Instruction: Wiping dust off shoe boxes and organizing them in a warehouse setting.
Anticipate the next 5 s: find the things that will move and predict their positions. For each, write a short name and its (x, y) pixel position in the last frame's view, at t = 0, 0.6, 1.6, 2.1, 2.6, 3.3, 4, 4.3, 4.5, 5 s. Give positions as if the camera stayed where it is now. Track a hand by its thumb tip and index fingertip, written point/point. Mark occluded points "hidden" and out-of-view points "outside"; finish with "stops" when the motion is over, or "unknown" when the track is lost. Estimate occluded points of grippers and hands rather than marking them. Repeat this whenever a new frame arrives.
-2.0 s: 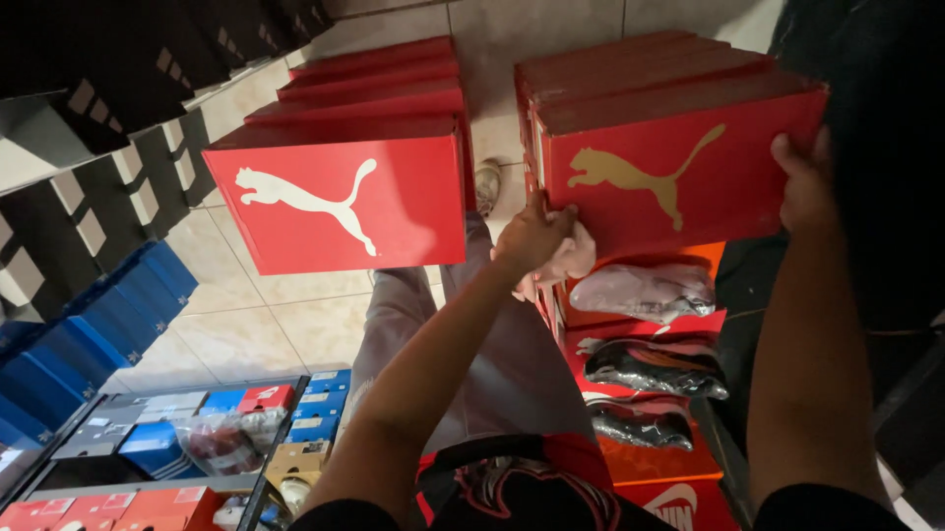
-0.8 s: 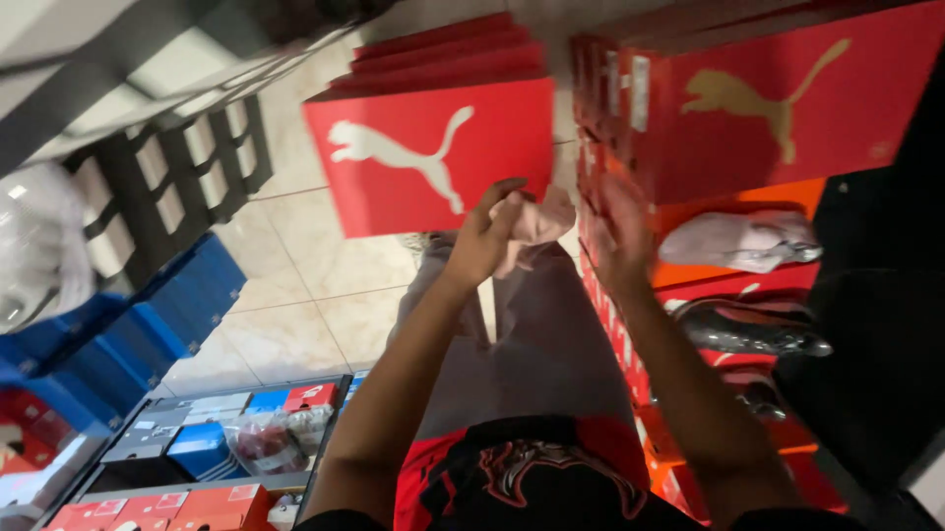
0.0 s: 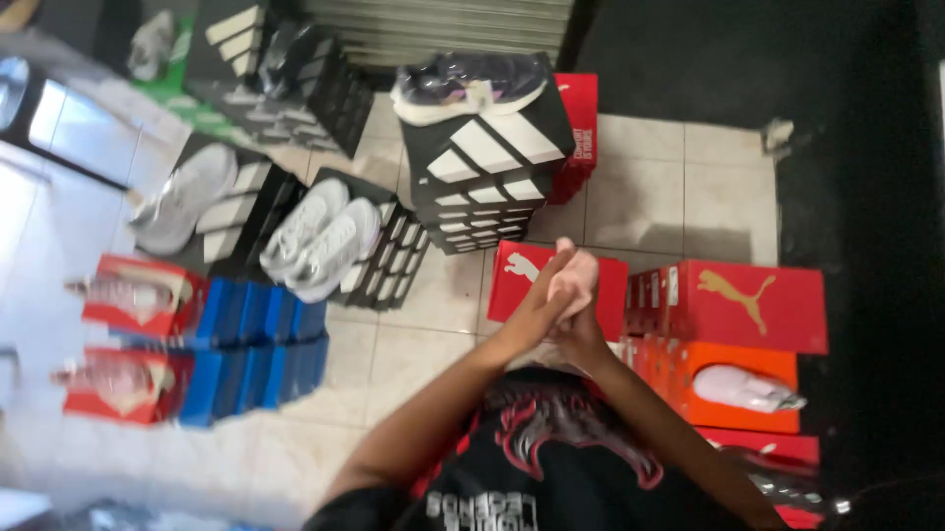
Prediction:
pink cloth: (576, 277) (600, 217) (580, 199) (569, 192) (445, 242) (213, 252) (197, 265) (307, 284) (410, 311) (545, 394)
dark purple sneaker in plastic wrap: (471, 86) (471, 86) (558, 125) (510, 141) (357, 204) (99, 220) (106, 207) (120, 201) stops
left hand: (573, 280)/(566, 243) (503, 138)/(501, 123) (512, 183)/(500, 123) (487, 236)/(471, 177) (336, 290)/(300, 232) (133, 285)/(98, 242) (128, 273)/(66, 240) (202, 278)/(186, 256) (290, 288)/(292, 269) (433, 331)/(422, 320)
right hand: (543, 322)/(588, 255) (608, 232)/(622, 211) (564, 194)/(589, 194) (573, 186)/(558, 170) (459, 219)/(452, 209) (201, 236)/(232, 234) (183, 251)/(212, 245) (296, 280)/(324, 263) (406, 309)/(433, 297) (542, 393)/(554, 392)

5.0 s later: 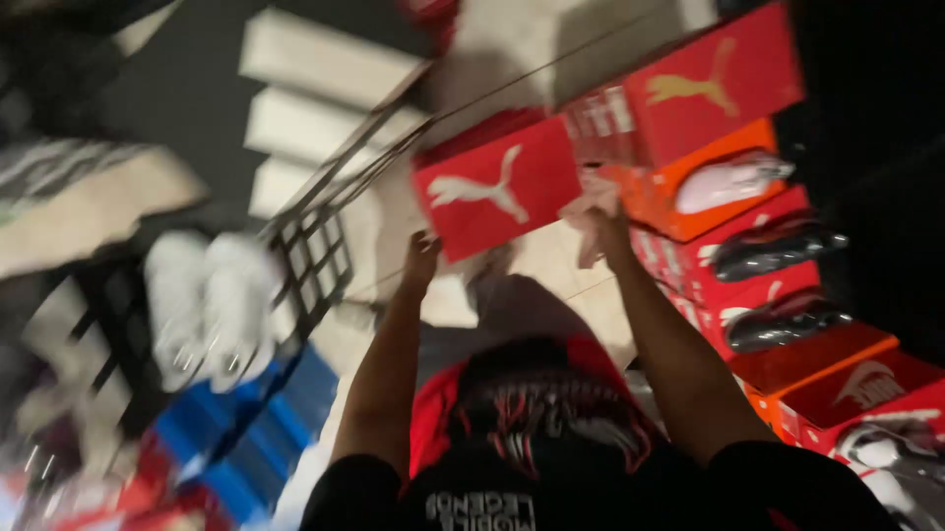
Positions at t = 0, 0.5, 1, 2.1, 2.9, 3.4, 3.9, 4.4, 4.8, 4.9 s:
pink cloth: (592, 211) (588, 218) (674, 195) outside outside outside outside outside outside outside
red Puma shoe box with white logo: (499, 189) (511, 199) (524, 177) (223, 23) outside outside (90, 27) outside outside outside
left hand: (446, 234)/(428, 229) (468, 228)/(439, 216) (422, 213)/(395, 198) (201, 127)/(106, 87) (163, 113)/(102, 62) (183, 103)/(103, 69) (148, 114)/(71, 78) (177, 128)/(81, 100) (172, 124)/(79, 89) (172, 125)/(78, 90)
right hand: (589, 213)/(599, 201) (581, 205)/(582, 187) (686, 176)/(681, 185) outside (238, 40)/outside outside outside outside outside outside

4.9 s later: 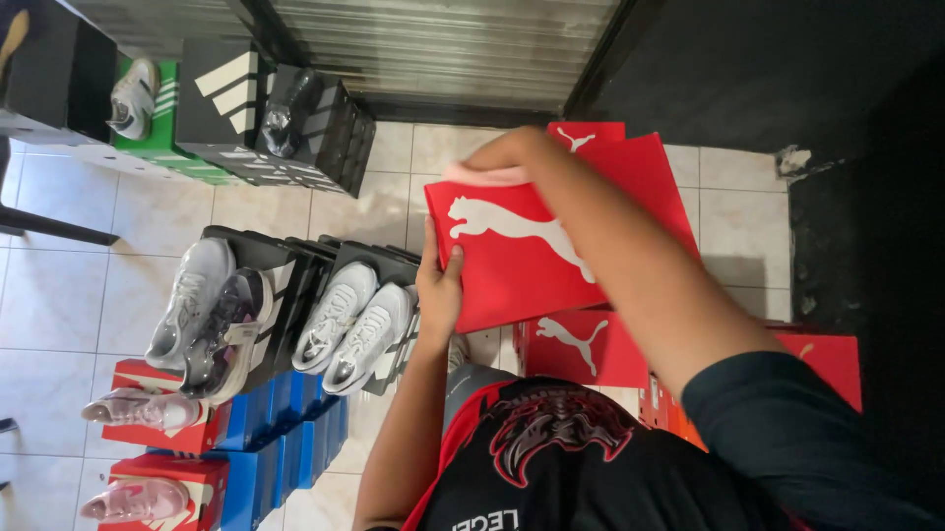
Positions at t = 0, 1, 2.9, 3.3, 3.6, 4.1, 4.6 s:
pink cloth: (484, 174) (611, 147) (612, 191) (652, 220) (659, 164) (656, 177) (685, 266)
red Puma shoe box with white logo: (558, 233) (554, 236) (583, 232) (556, 226) stops
left hand: (459, 247)/(429, 214) (456, 246)/(427, 217) (463, 238)/(454, 210) (474, 228)/(425, 197) (469, 222)/(424, 193) stops
right hand: (453, 170)/(477, 188) (564, 137)/(592, 155) (575, 227)/(576, 176) (612, 232)/(634, 173) (649, 133)/(639, 158) (640, 155)/(628, 158) (687, 225)/(671, 225)

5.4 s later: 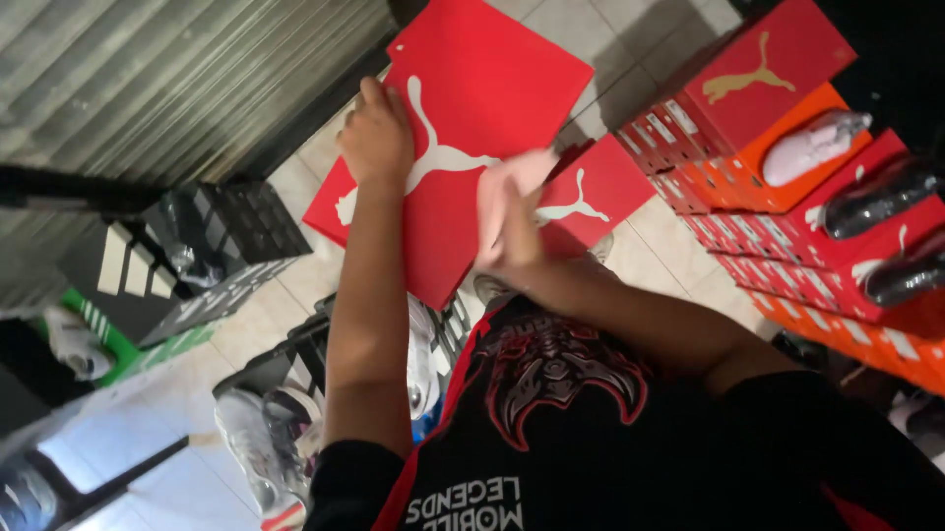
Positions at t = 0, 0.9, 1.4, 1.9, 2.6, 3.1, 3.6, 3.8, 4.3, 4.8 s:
pink cloth: (505, 204) (572, 96) (475, 230) (449, 266) (382, 230) (277, 271) (322, 278) (237, 242) (258, 265) (308, 344)
red Puma shoe box with white logo: (447, 148) (444, 155) (455, 144) (438, 133) (331, 198) (350, 160) (350, 167) (352, 167) (354, 169) (312, 209)
left hand: (392, 93)/(380, 101) (400, 89)/(385, 86) (402, 83)/(393, 83) (386, 76)/(373, 78) (440, 280)/(384, 250) (345, 286)/(300, 257) (356, 301)/(331, 284) (281, 255)/(255, 248) (294, 268)/(270, 254) (313, 333)/(289, 323)
right hand: (522, 181)/(506, 196) (581, 80)/(557, 64) (496, 200)/(476, 249) (459, 230)/(450, 246) (416, 269)/(401, 294) (365, 178)/(332, 128) (363, 185)/(333, 133) (366, 187)/(337, 136) (368, 193)/(333, 140) (366, 109)/(339, 75)

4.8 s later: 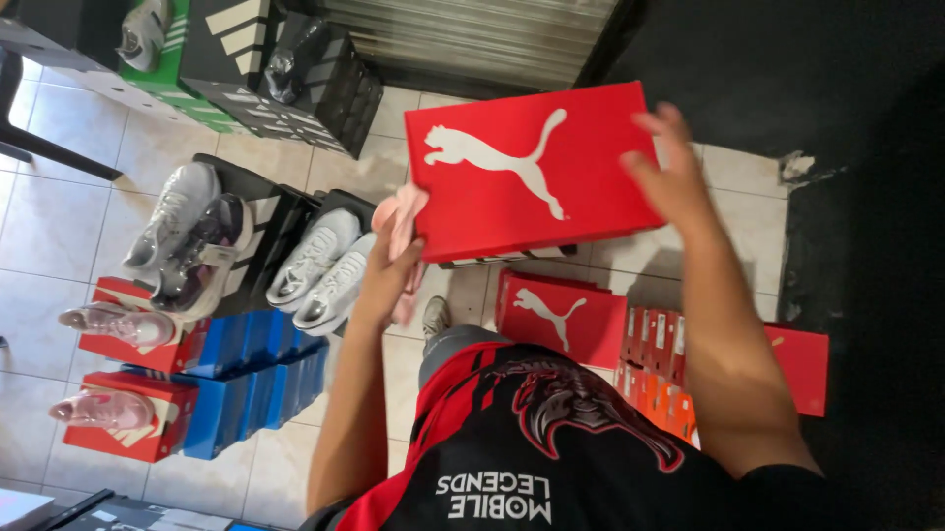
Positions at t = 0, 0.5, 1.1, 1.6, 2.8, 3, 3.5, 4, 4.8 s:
pink cloth: (402, 236) (345, 154) (621, 54) outside (684, 9) (644, 7) (652, 41) outside (665, 32)
red Puma shoe box with white logo: (534, 173) (517, 158) (564, 161) (561, 135) (553, 146) (552, 147) (540, 155) (568, 142) (568, 151)
left hand: (425, 235)/(399, 206) (359, 163)/(340, 127) (602, 101)/(627, 60) (542, 31)/outside (714, 24)/outside (646, 64)/(657, 12) (667, 95)/(670, 44) (556, 47)/(532, 2) (673, 87)/(676, 47)
right hand: (618, 160)/(626, 125) (753, 59)/(692, 44) (673, 74)/(694, 39) (674, 88)/(693, 56) (667, 106)/(689, 77) (666, 98)/(690, 71) (647, 109)/(668, 76) (667, 104)/(694, 75) (676, 119)/(695, 92)

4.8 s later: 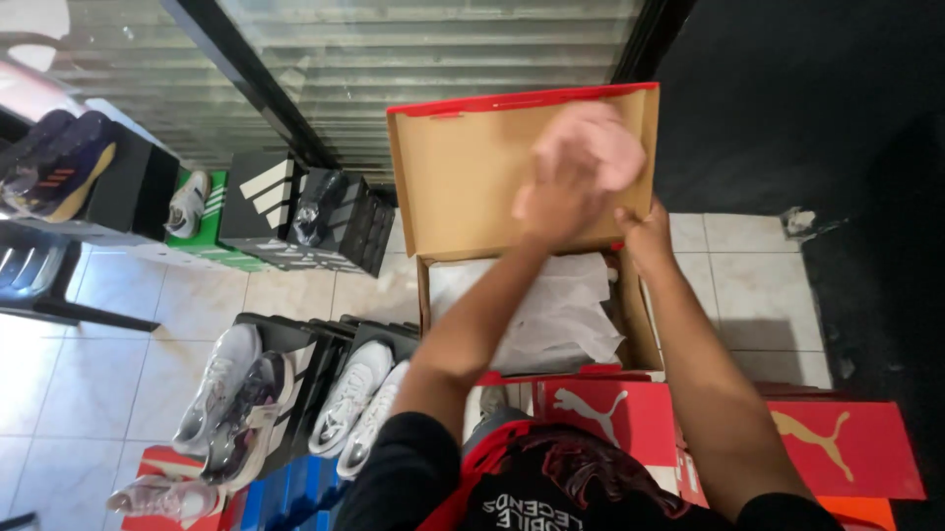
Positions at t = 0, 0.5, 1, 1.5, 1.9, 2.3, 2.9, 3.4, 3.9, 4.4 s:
pink cloth: (588, 150) (428, 158) (589, 171) (627, 160) (467, 349) (379, 336) (404, 359) (546, 389) (734, 466) (712, 364)
red Puma shoe box with white logo: (532, 248) (525, 250) (537, 247) (538, 244) (542, 253) (536, 313) (541, 332) (688, 402) (911, 508) (791, 338)
left hand: (604, 189)/(599, 160) (463, 183)/(430, 152) (582, 205)/(592, 175) (633, 197)/(641, 169) (468, 306)/(464, 309) (370, 341)/(382, 333) (423, 314)/(422, 327) (570, 361)/(570, 372) (756, 428)/(758, 442) (709, 330)/(700, 338)
right hand: (618, 211)/(629, 188) (606, 204)/(621, 185) (619, 210)/(633, 182) (623, 213)/(636, 182) (693, 216)/(655, 190) (643, 283)/(645, 247) (646, 324)/(643, 309) (816, 433)/(814, 413) outside (867, 321)/(868, 310)

